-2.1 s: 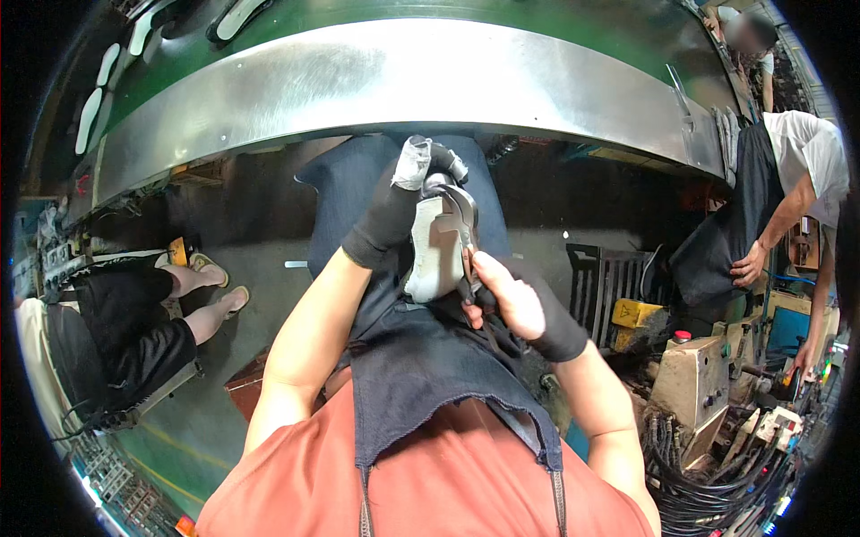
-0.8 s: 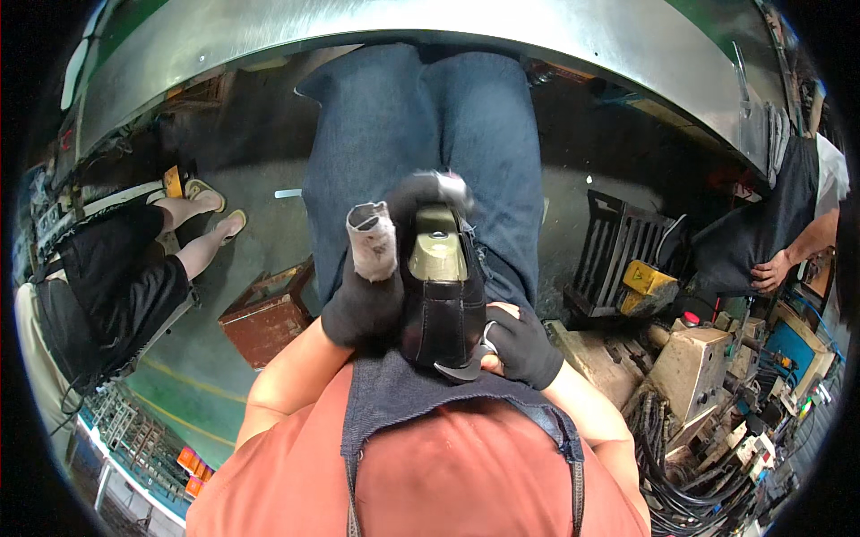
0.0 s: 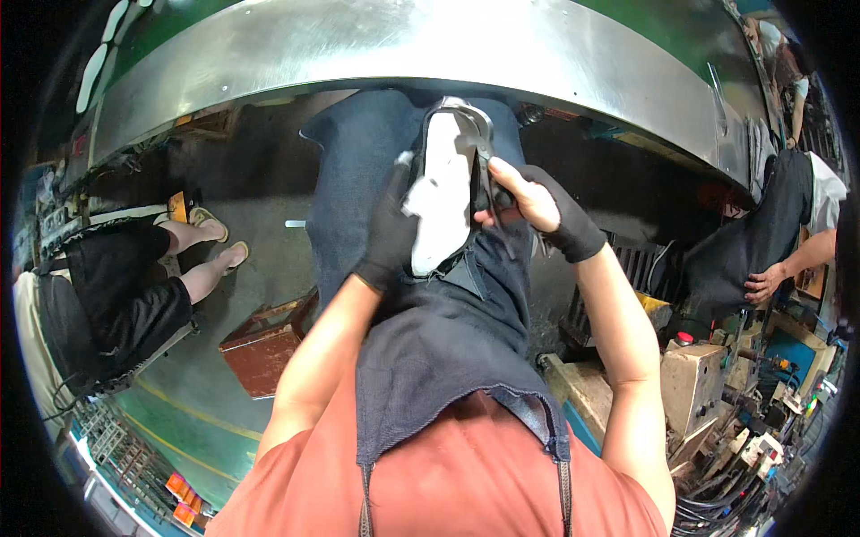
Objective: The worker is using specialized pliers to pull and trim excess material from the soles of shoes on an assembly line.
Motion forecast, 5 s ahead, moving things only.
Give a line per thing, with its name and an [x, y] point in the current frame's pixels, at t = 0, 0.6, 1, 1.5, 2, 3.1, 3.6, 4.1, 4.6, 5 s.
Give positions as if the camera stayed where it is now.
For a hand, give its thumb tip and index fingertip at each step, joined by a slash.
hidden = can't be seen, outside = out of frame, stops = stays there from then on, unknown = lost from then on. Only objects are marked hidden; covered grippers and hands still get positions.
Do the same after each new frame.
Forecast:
metal lasting pliers: [484, 172] [478, 176] [508, 186] [473, 214] [454, 241] [447, 218] [492, 221] [462, 246] [453, 217] [492, 219]
black leather shoe with white insole: [446, 191] [449, 182] [468, 175] [450, 183] [454, 180] [461, 173] [449, 181] stops
left hand: [422, 199]/[410, 165] [429, 170]/[427, 157] [468, 175]/[432, 128] [439, 230]/[403, 181] [434, 254]/[408, 199] [447, 233]/[444, 208] [430, 246]/[430, 235] [410, 223]/[435, 228] [431, 224]/[441, 214] [431, 239]/[441, 227]
right hand: [500, 159]/[480, 191] [491, 188]/[517, 186] [523, 198]/[548, 220] [492, 233]/[512, 241] [470, 263]/[492, 265] [473, 241]/[489, 232] [503, 244]/[505, 252] [478, 261]/[504, 260] [484, 247]/[506, 241] [505, 240]/[523, 247]

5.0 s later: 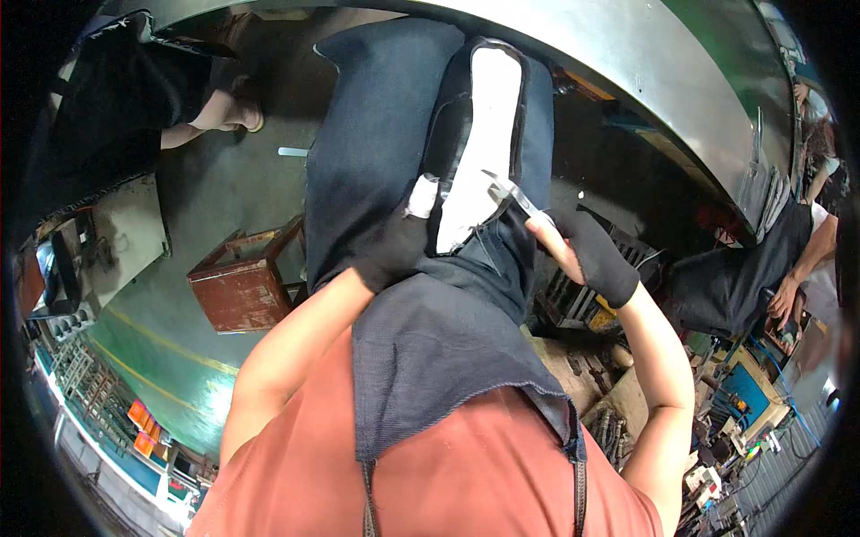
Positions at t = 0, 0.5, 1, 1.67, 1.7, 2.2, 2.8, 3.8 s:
metal lasting pliers: [519, 199] [469, 240] [562, 259] [479, 195] [480, 188] [518, 174] [471, 205] [514, 205]
black leather shoe with white insole: [480, 145] [489, 137] [402, 176] [489, 135] [485, 132] [483, 112] [481, 130] [499, 134]
left hand: [445, 205]/[457, 191] [476, 230]/[430, 163] [357, 200]/[320, 116] [462, 201]/[439, 139] [463, 199]/[439, 136] [457, 146]/[429, 101] [421, 152]/[436, 112] [489, 161]/[474, 98]
right hand: [530, 227]/[543, 235] [483, 254]/[507, 242] [562, 278]/[575, 279] [504, 215]/[531, 208] [505, 209]/[533, 201] [543, 198]/[563, 202] [486, 230]/[507, 215] [538, 237]/[561, 224]

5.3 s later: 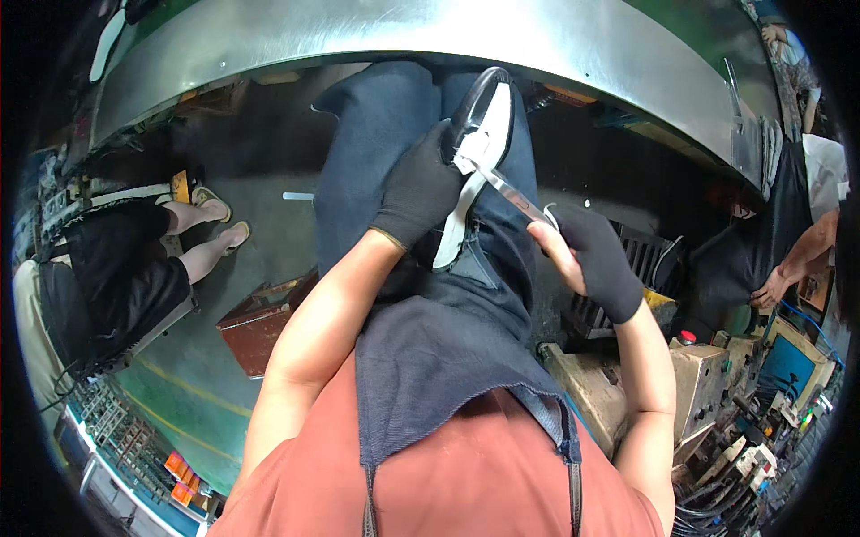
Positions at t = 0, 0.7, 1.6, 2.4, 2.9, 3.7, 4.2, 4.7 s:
metal lasting pliers: [513, 196] [499, 155] [511, 140] [502, 207] [500, 190] [515, 175] [520, 204] [471, 190]
black leather shoe with white insole: [477, 158] [469, 161] [454, 157] outside stops
black leather shoe with white insole: hidden hidden hidden outside outside outside [405, 128] [449, 228]
left hand: [469, 154]/[452, 126] [481, 193]/[458, 130] [467, 193]/[443, 128] [499, 75]/[502, 60] outside outside [437, 100]/[433, 56] [428, 56]/[477, 92]
right hand: [533, 230]/[546, 240] [511, 196]/[522, 210] [521, 172]/[512, 201] [503, 229]/[495, 256] [504, 208]/[491, 243] [518, 187]/[499, 218] [522, 223]/[499, 257] [492, 205]/[450, 213]

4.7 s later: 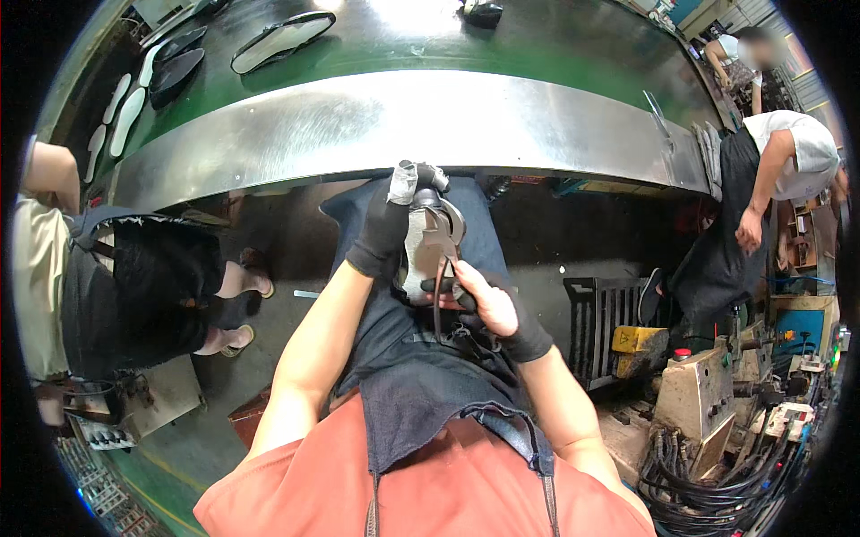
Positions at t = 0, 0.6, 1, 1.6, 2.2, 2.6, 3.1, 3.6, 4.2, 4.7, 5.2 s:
metal lasting pliers: [446, 255] [439, 245] [450, 392] [455, 271] [472, 243] [466, 264] [493, 240] [469, 309] [455, 309] [492, 301] [484, 303]
black leather shoe with white insole: [430, 244] [422, 218] [368, 211] [400, 231] [427, 258] [433, 247] [434, 246] [422, 256] [416, 251] [424, 248] [417, 258]
left hand: [407, 165]/[440, 185] [410, 172]/[440, 187] [340, 280]/[414, 256] [385, 227]/[408, 219] [423, 295]/[403, 263] [424, 276]/[411, 246] [438, 257]/[407, 221] [437, 320]/[391, 287] [432, 322]/[408, 291] [444, 290]/[432, 277] [408, 299]/[425, 301]
right hand: [462, 262]/[433, 275] [432, 272]/[432, 282] [444, 388]/[448, 368] [453, 299]/[445, 313] [484, 256]/[483, 276] [477, 275]/[497, 271] [511, 254]/[536, 251] [483, 320]/[491, 322] [466, 320]/[483, 316] [506, 311]/[522, 307] [496, 317]/[508, 320]

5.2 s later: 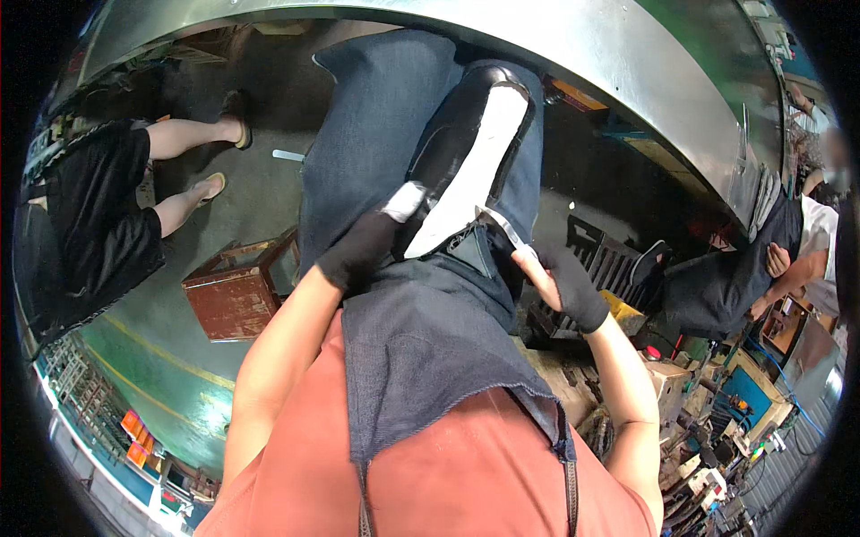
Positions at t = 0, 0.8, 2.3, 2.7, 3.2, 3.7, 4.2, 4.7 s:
metal lasting pliers: [508, 231] [459, 219] [474, 216] [483, 184] [424, 270] [428, 231] [506, 187] [500, 170]
black leather shoe with white insole: [470, 161] [470, 150] [491, 157] [472, 137] [462, 127] [462, 139] [472, 142] [482, 138]
left hand: [419, 196]/[436, 202] [433, 232]/[412, 181] [452, 231]/[428, 165] [442, 176]/[446, 158] [448, 154]/[421, 110] [402, 150]/[424, 122] [424, 144]/[431, 143] [457, 138]/[449, 98]
right hand: [517, 256]/[525, 260] [480, 251]/[496, 249] [492, 239]/[511, 241] [500, 198]/[527, 181] [447, 275]/[471, 265] [446, 268]/[468, 246] [528, 218]/[536, 220] [518, 196]/[532, 200]

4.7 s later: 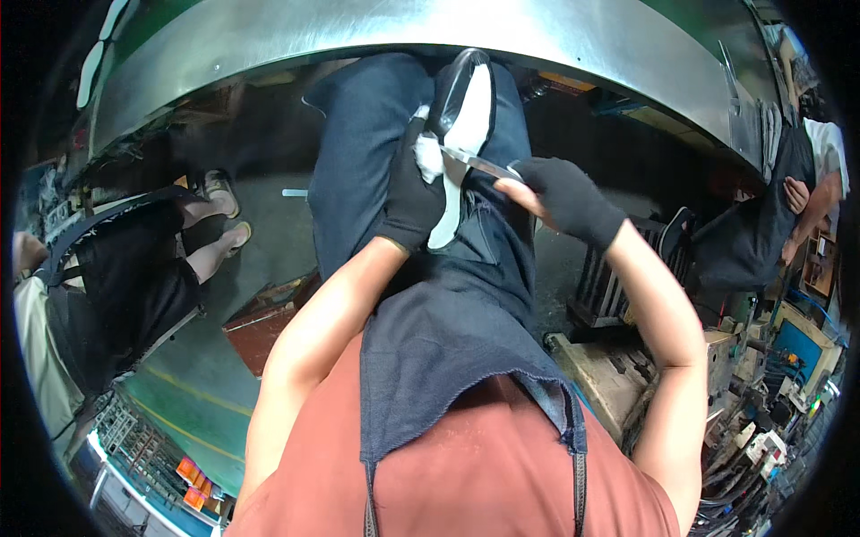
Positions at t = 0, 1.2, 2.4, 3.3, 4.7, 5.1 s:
metal lasting pliers: [484, 166] [512, 179] [479, 135] [524, 174] [521, 159] [479, 180]
black leather shoe with white insole: [460, 141] [457, 149] [444, 154] outside stops
black leather shoe with white insole: hidden hidden hidden outside [340, 22] [417, 140]
left hand: [435, 146]/[421, 112] [445, 152]/[427, 120] [463, 195]/[436, 128] [465, 15]/outside [291, 41]/outside [436, 57]/[444, 68]
right hand: [504, 186]/[522, 188] [532, 208]/[545, 219] [496, 160]/[501, 183] [535, 184]/[504, 219] [534, 162]/[499, 200] [495, 203]/[463, 240]

